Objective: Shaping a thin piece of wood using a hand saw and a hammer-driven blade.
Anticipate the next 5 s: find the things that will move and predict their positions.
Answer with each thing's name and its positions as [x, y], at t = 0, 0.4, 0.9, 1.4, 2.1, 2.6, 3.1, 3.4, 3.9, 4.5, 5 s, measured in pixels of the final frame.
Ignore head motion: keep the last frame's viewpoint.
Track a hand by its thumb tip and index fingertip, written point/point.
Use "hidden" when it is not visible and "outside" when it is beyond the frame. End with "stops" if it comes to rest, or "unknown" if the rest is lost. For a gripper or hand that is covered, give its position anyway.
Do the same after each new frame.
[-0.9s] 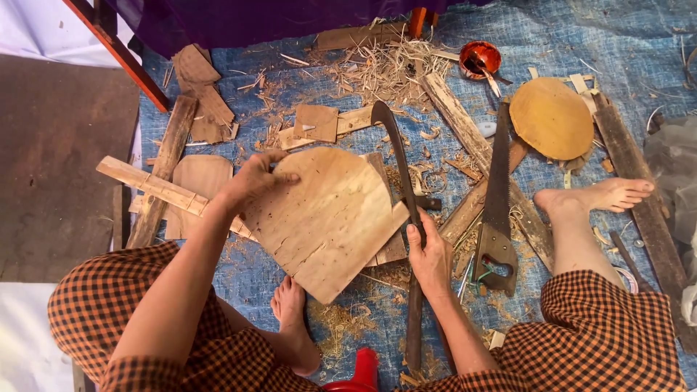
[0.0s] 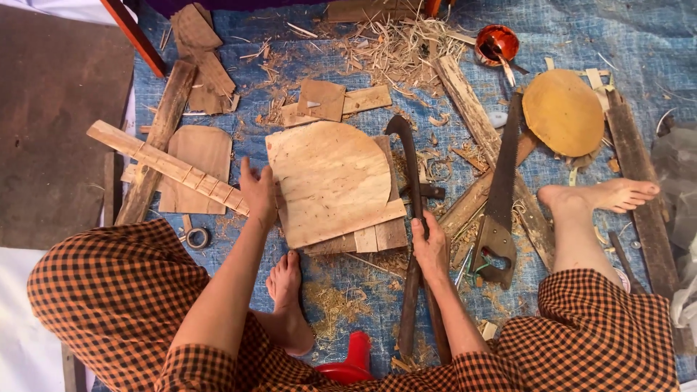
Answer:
thin pale wooden board with one rounded corner: [330, 183] [331, 179] [331, 179] [331, 179] [331, 177] [334, 168] [344, 159] [345, 159] [348, 162] [351, 178] [351, 178]
long dark hooked blade with handle: [417, 210] [420, 212] [418, 215] [417, 218] [418, 225] [414, 227] [411, 230] [410, 231] [409, 233] [413, 234] [417, 236]
left hand: [272, 169]/[255, 158] [282, 208]/[283, 211] [282, 206]/[284, 205] [273, 211]/[282, 213] [274, 200]/[283, 201] [280, 193]/[285, 192] [285, 189]/[290, 183] [285, 189]/[292, 183] [286, 191]/[292, 186] [297, 197]/[303, 199] [294, 204]/[297, 201]
right hand: [417, 219]/[420, 213] [421, 220]/[422, 217] [418, 224]/[419, 222] [418, 225]/[419, 222] [415, 235]/[414, 233] [408, 242]/[412, 236] [402, 246]/[410, 244] [400, 249]/[411, 240] [400, 250]/[408, 245] [404, 242]/[409, 240] [400, 248]/[408, 242]

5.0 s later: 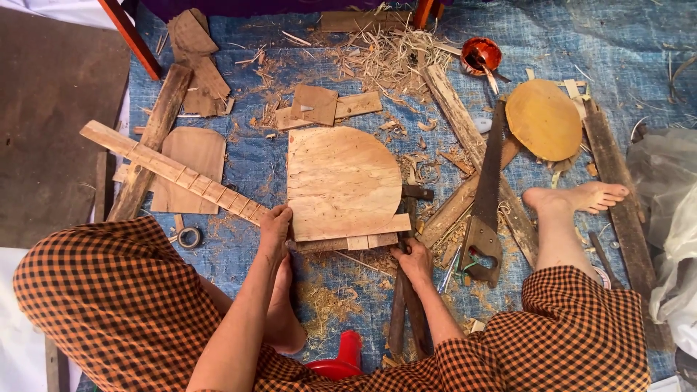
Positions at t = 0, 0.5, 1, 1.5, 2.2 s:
right hand: [391, 250]/[398, 246] [407, 239]/[408, 234] [414, 221]/[410, 222] [416, 222]/[412, 222] [428, 229]/[420, 227]

